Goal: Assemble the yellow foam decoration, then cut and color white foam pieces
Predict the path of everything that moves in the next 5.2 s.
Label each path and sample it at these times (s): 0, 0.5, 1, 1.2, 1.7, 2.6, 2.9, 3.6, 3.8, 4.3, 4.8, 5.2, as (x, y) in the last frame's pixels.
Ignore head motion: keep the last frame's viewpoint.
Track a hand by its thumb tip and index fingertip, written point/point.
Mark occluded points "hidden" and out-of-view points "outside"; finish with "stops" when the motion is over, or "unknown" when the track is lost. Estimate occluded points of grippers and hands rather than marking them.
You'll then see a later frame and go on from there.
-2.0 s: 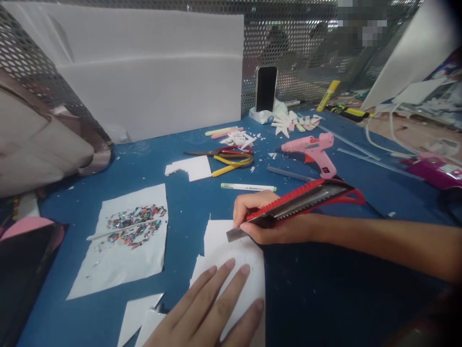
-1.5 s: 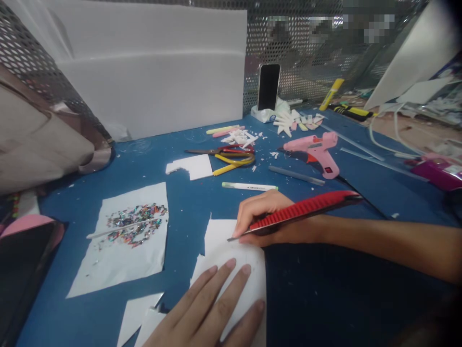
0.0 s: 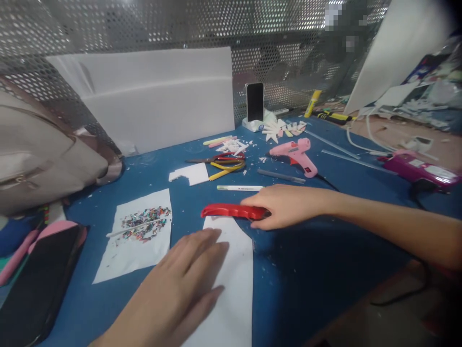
red utility knife: (245, 212) (238, 189) stops
large white foam sheet: (220, 294) (220, 294) (224, 305) (231, 306) (224, 303) (220, 293) (220, 292) (220, 291) (220, 292) (220, 293) (229, 280) (241, 290)
small white foam cutout: hidden hidden hidden hidden hidden (225, 227) (226, 227) (226, 228) (225, 225) (224, 182) (215, 178) (212, 202)
left hand: (212, 285)/(227, 249) (191, 245)/(197, 227) (222, 235)/(217, 217) (228, 234)/(222, 224) (217, 234)/(208, 237) (224, 240)/(216, 223) (222, 239)/(215, 223) (225, 240)/(219, 220) (221, 238)/(217, 222) (219, 238)/(211, 227) (189, 207)/(195, 202) (208, 222)/(196, 194)
right hand: (254, 225)/(261, 217) (262, 280)/(258, 249) (238, 232)/(238, 213) (227, 221)/(243, 221) (216, 235)/(230, 230) (218, 227)/(235, 223) (218, 226)/(236, 224) (218, 227)/(227, 229) (220, 222)/(226, 225) (221, 182)/(222, 187) (219, 183)/(217, 182) (215, 207)/(219, 197)

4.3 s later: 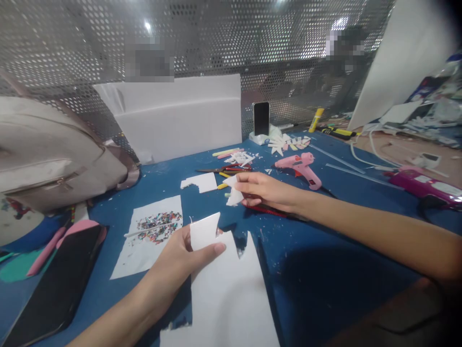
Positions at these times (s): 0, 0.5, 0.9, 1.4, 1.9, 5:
red utility knife: (267, 209) (267, 209) (267, 209) (267, 209) (263, 202) (262, 70)
large white foam sheet: (227, 296) (236, 284) (248, 292) (248, 292) (248, 292) (239, 117)
small white foam cutout: (233, 190) (227, 186) (223, 207) (219, 219) (217, 220) hidden
left hand: (229, 240)/(221, 231) (202, 212)/(206, 207) (219, 224)/(208, 200) (213, 223)/(207, 225) (210, 227)/(208, 230) unknown
right hand: (231, 190)/(232, 194) (230, 191)/(228, 190) (226, 212)/(229, 203) (254, 224)/(245, 215) (263, 213)/(265, 201) (251, 74)/(249, 74)

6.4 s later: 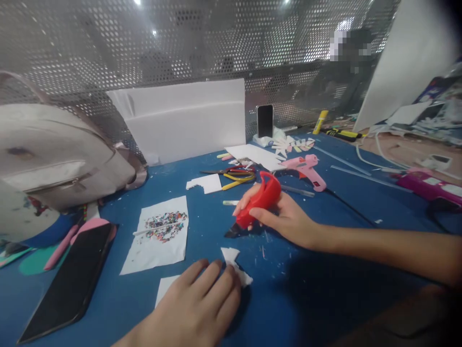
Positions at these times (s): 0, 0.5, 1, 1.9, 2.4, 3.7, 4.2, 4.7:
red utility knife: (258, 204) (266, 210) (278, 230) (267, 240) (271, 242) (302, 246) (301, 241) (299, 264)
small white foam cutout: (235, 266) (235, 266) (235, 266) (232, 251) (235, 251) (235, 254) (236, 251) (235, 249)
right hand: (248, 211)/(244, 212) (240, 228)/(237, 223) (242, 250)/(238, 239) (237, 252)/(230, 233) (239, 251)/(239, 230) (267, 251)/(256, 253) (267, 245)/(263, 256) (266, 266)/(254, 266)

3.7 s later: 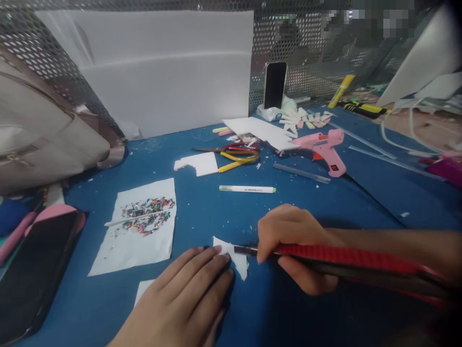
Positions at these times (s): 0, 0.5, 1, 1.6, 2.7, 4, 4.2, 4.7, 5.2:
red utility knife: (339, 264) (341, 260) (336, 294) (322, 323) (314, 315) (341, 335) (336, 328) (341, 331) (350, 282)
left hand: (223, 298)/(235, 277) (210, 284)/(223, 270) (211, 289)/(230, 269) (208, 290)/(226, 265) (207, 290)/(227, 265) (213, 289)/(229, 264) stops
right hand: (281, 264)/(265, 266) (284, 261)/(275, 270) (282, 290)/(262, 284) (272, 336)/(276, 302) (270, 277)/(298, 300) outside/(294, 302) outside/(291, 298) outside/(296, 305) (282, 277)/(290, 281)

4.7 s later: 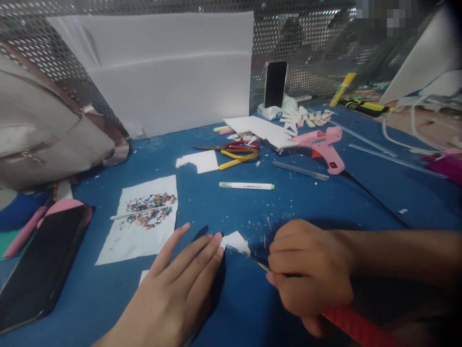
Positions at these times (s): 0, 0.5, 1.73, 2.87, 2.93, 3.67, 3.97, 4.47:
red utility knife: (328, 313) (340, 270) hidden (334, 290) (335, 285) (311, 305) (309, 304) (312, 286)
right hand: (296, 344)/(288, 292) (276, 267)/(283, 271) unknown

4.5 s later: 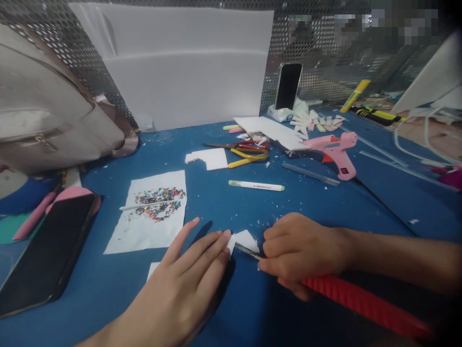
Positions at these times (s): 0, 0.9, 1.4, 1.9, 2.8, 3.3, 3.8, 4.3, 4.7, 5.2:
red utility knife: (328, 289) (335, 252) (338, 274) (348, 284) (339, 272) (335, 273) (335, 271) (342, 244) (343, 239) (348, 249)
small white foam cutout: (243, 240) (245, 242) (237, 223) (245, 225) (248, 222) (247, 225) (239, 220) (236, 219) (238, 218) (235, 213)
left hand: (215, 274)/(232, 256) (219, 247)/(235, 247) (227, 232)/(218, 240) (243, 235)/(225, 243) (247, 229)/(232, 237) (257, 245)/(235, 251) (240, 234)/(221, 241) (238, 234)/(227, 240) (237, 235)/(226, 233) (236, 225)/(216, 228)
right hand: (276, 286)/(276, 280) (279, 256)/(265, 249) (278, 271)/(282, 239) (273, 275)/(285, 238) (270, 260)/(282, 227) (266, 261)/(279, 231) (272, 256)/(283, 235) (270, 239)/(278, 218) (276, 239)/(283, 218) (277, 241)/(286, 220)

